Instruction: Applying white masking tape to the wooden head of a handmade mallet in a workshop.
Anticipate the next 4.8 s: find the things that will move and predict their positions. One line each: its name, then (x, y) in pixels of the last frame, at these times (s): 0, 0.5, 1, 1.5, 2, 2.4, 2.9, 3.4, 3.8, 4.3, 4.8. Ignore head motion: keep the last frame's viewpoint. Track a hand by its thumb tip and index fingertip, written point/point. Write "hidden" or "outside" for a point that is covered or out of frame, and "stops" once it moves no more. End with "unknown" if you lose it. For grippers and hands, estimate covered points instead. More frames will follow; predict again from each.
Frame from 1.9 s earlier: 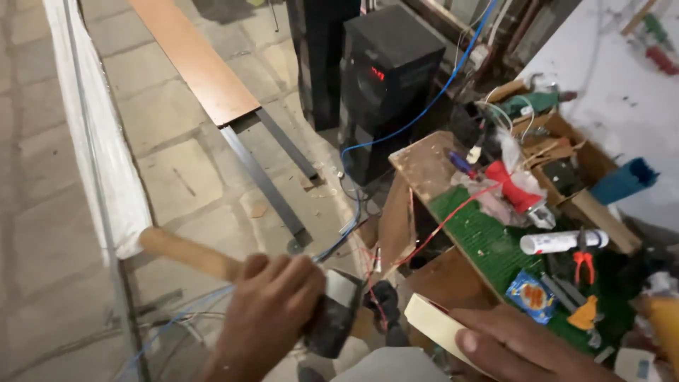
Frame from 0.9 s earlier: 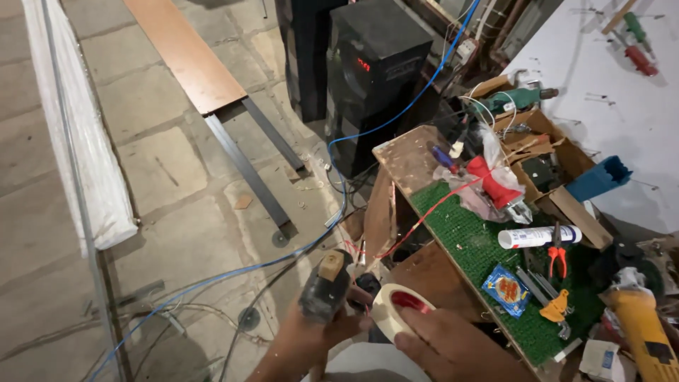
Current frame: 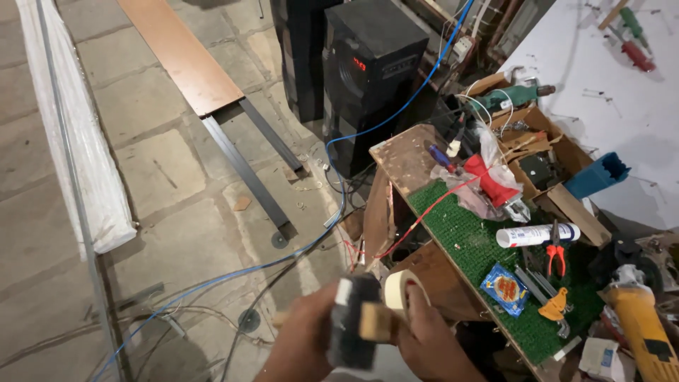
black-headed mallet with wooden handle: (352, 322) (342, 296) (367, 307) (372, 313) (378, 318) (373, 313) (376, 325) (361, 338) (373, 328) (308, 285) (292, 280)
roll of white masking tape: (405, 294) (432, 287) (416, 285) (412, 283) (410, 278) (409, 274) (413, 267) (392, 288) (408, 287) (378, 315) (353, 312)
left hand: (352, 327)/(354, 296) (324, 307)/(320, 284) (343, 306)/(339, 297) (387, 352)/(351, 307) (376, 307)/(348, 308) (366, 303)/(347, 305) (365, 323)/(342, 314) (352, 338)/(350, 303) (382, 360)/(332, 285) (315, 286)/(311, 268) (289, 282)/(297, 262)
right hand: (386, 314)/(396, 289) (432, 301)/(430, 286) (395, 310)/(411, 296) (391, 305)/(414, 294) (394, 300)/(412, 288) (401, 298)/(418, 287) (407, 308)/(429, 284) (383, 313)/(395, 307) (387, 292)/(406, 308) (370, 288)/(367, 326) (346, 304)/(349, 342)

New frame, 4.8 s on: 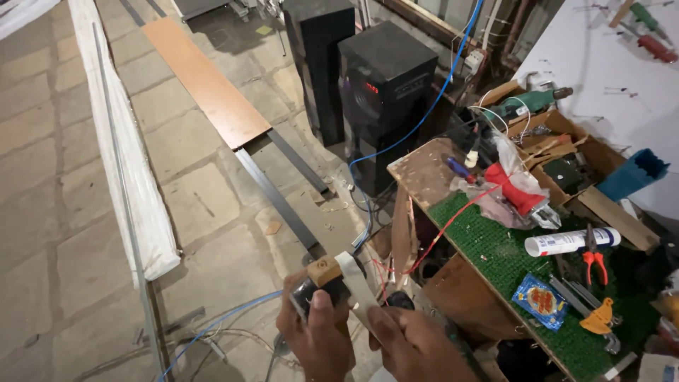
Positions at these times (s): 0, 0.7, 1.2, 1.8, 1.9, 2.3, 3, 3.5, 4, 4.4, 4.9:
black-headed mallet with wooden handle: (321, 289) (329, 268) (342, 233) (317, 240) (318, 240) (335, 239) (363, 249) (382, 256) (380, 267) (396, 283) (414, 316)
roll of white masking tape: (380, 318) (376, 266) (402, 234) (385, 252) (385, 247) (390, 238) (410, 237) (442, 226) (431, 235) (432, 221) (425, 259)
left hand: (318, 290)/(325, 272) (301, 254)/(334, 262) (341, 232)/(339, 229) (330, 234)/(325, 234) (327, 233)/(329, 235) (334, 236)/(344, 245) (335, 231)/(370, 256) (381, 316)/(377, 303) (363, 305)/(356, 329) (362, 318)/(360, 350) (354, 350)/(367, 351)
right hand: (373, 310)/(378, 348) (363, 275)/(370, 281) (376, 246)/(390, 243) (364, 252)/(377, 256) (363, 253)/(378, 256) (365, 259)/(378, 235) (368, 262)/(385, 242) (391, 266)/(417, 253) (403, 270)/(427, 248) (413, 270)/(431, 235) (430, 299)/(428, 275)

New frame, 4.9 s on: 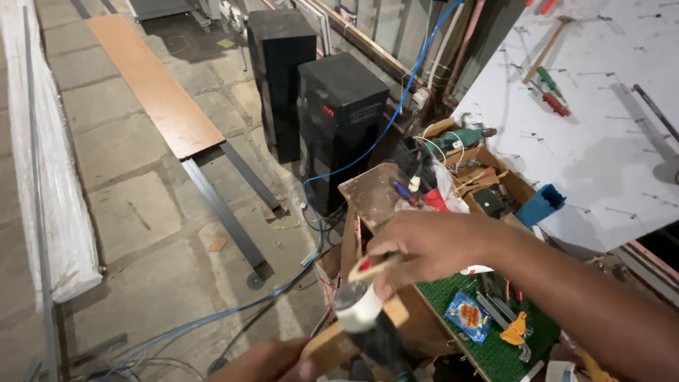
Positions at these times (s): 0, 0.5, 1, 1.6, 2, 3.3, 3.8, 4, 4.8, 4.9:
black-headed mallet with wooden handle: (366, 324) (342, 362) (339, 381) outside (320, 353) (279, 284) (281, 274) (280, 273) (295, 267) (296, 270)
roll of white masking tape: (378, 264) (374, 326) (369, 341) (350, 333) (354, 305) (326, 263) (352, 257) (342, 260) (339, 219) (343, 224)
left hand: (309, 359)/(321, 361) (322, 366)/(319, 345) outside/(328, 378) (322, 367)/(321, 361) (304, 320)/(302, 311) (227, 285)/(276, 263) (323, 307)/(262, 271) (295, 303)/(289, 283) (287, 294)/(307, 291) (298, 296)/(306, 297)
right hand: (381, 299)/(380, 279) (357, 353)/(373, 337) (358, 360)/(382, 353) (359, 356)/(356, 335) (343, 320)/(350, 332) (309, 296)/(324, 265) (320, 292)/(336, 266) (313, 291)/(331, 249) (328, 260)/(331, 226) (326, 264)/(330, 230)

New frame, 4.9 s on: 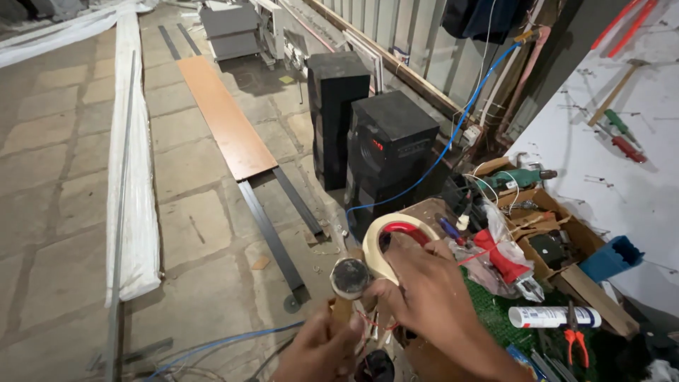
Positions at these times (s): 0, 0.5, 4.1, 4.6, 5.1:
black-headed mallet with wooden handle: (348, 286) (343, 301) hidden hidden (326, 302)
roll of white masking tape: (399, 247) (394, 282) (374, 355) (383, 336) (402, 315)
left hand: (349, 310)/(354, 314) (329, 331)/(320, 327) unknown
right hand: (380, 283)/(386, 251) (366, 309)/(376, 294) (385, 380)/(385, 371) (386, 369)/(396, 339) (369, 342)/(400, 309)

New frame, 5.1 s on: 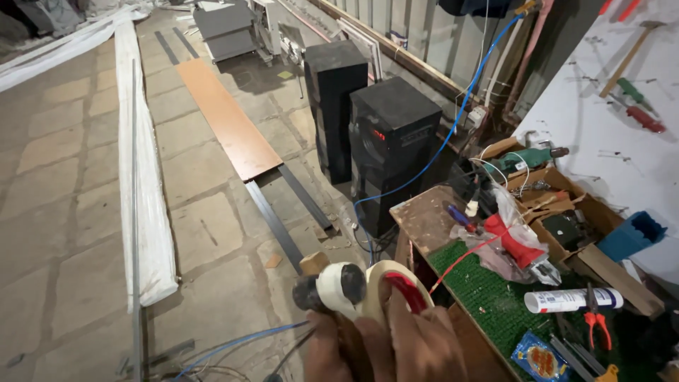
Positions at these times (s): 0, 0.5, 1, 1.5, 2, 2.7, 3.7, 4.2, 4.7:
black-headed mallet with wooden handle: (329, 291) (356, 288) (387, 301) (395, 307) (397, 345) (351, 343) (336, 321) (332, 304) (324, 303)
roll of white masking tape: (398, 296) (421, 254) (456, 261) (462, 278) (453, 297) (390, 315) (397, 316) (378, 327) (377, 325)
left hand: (313, 313)/(351, 309) (327, 297)/(375, 319) (381, 335)/(382, 304) (384, 345)/(370, 307) (394, 376)/(376, 349) (329, 333)/(342, 353) (352, 351)/(346, 332) (362, 339)/(358, 323) (356, 333)/(346, 328)
right hand: (367, 324)/(396, 290) (389, 300)/(403, 284) (400, 317)/(429, 275) (424, 332)/(435, 291) (447, 351)/(452, 315) (370, 379)/(386, 311) (380, 348)/(379, 327) (372, 351)/(365, 327) (372, 351)/(371, 322)

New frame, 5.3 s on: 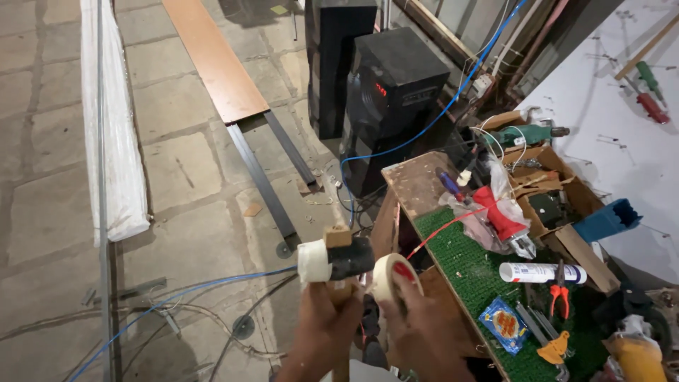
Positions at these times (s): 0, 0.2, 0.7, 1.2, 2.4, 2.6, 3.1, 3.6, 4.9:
black-headed mallet with wooden handle: (335, 261) (342, 258) (339, 258) (318, 250) (339, 266) (333, 264) (328, 282) (305, 296) (327, 270)
roll of white masking tape: (397, 284) (396, 279) (386, 284) (376, 283) (372, 279) (371, 277) (369, 300) (364, 303) (386, 241)
left hand: (357, 296)/(350, 276) (366, 294)/(354, 272) (357, 291)/(351, 277) (354, 284)/(334, 269) (367, 276)/(351, 248) (359, 268)/(343, 248) (339, 292)/(324, 274) (313, 286)/(308, 287) (270, 246)/(338, 247)
right hand: (382, 299)/(392, 271) (385, 300)/(393, 272) (373, 304)/(390, 265) (380, 289)/(379, 284) (378, 258)/(384, 258) (372, 257)/(377, 258) (352, 277)/(348, 301) (360, 313)/(361, 328) (343, 270)/(369, 243)

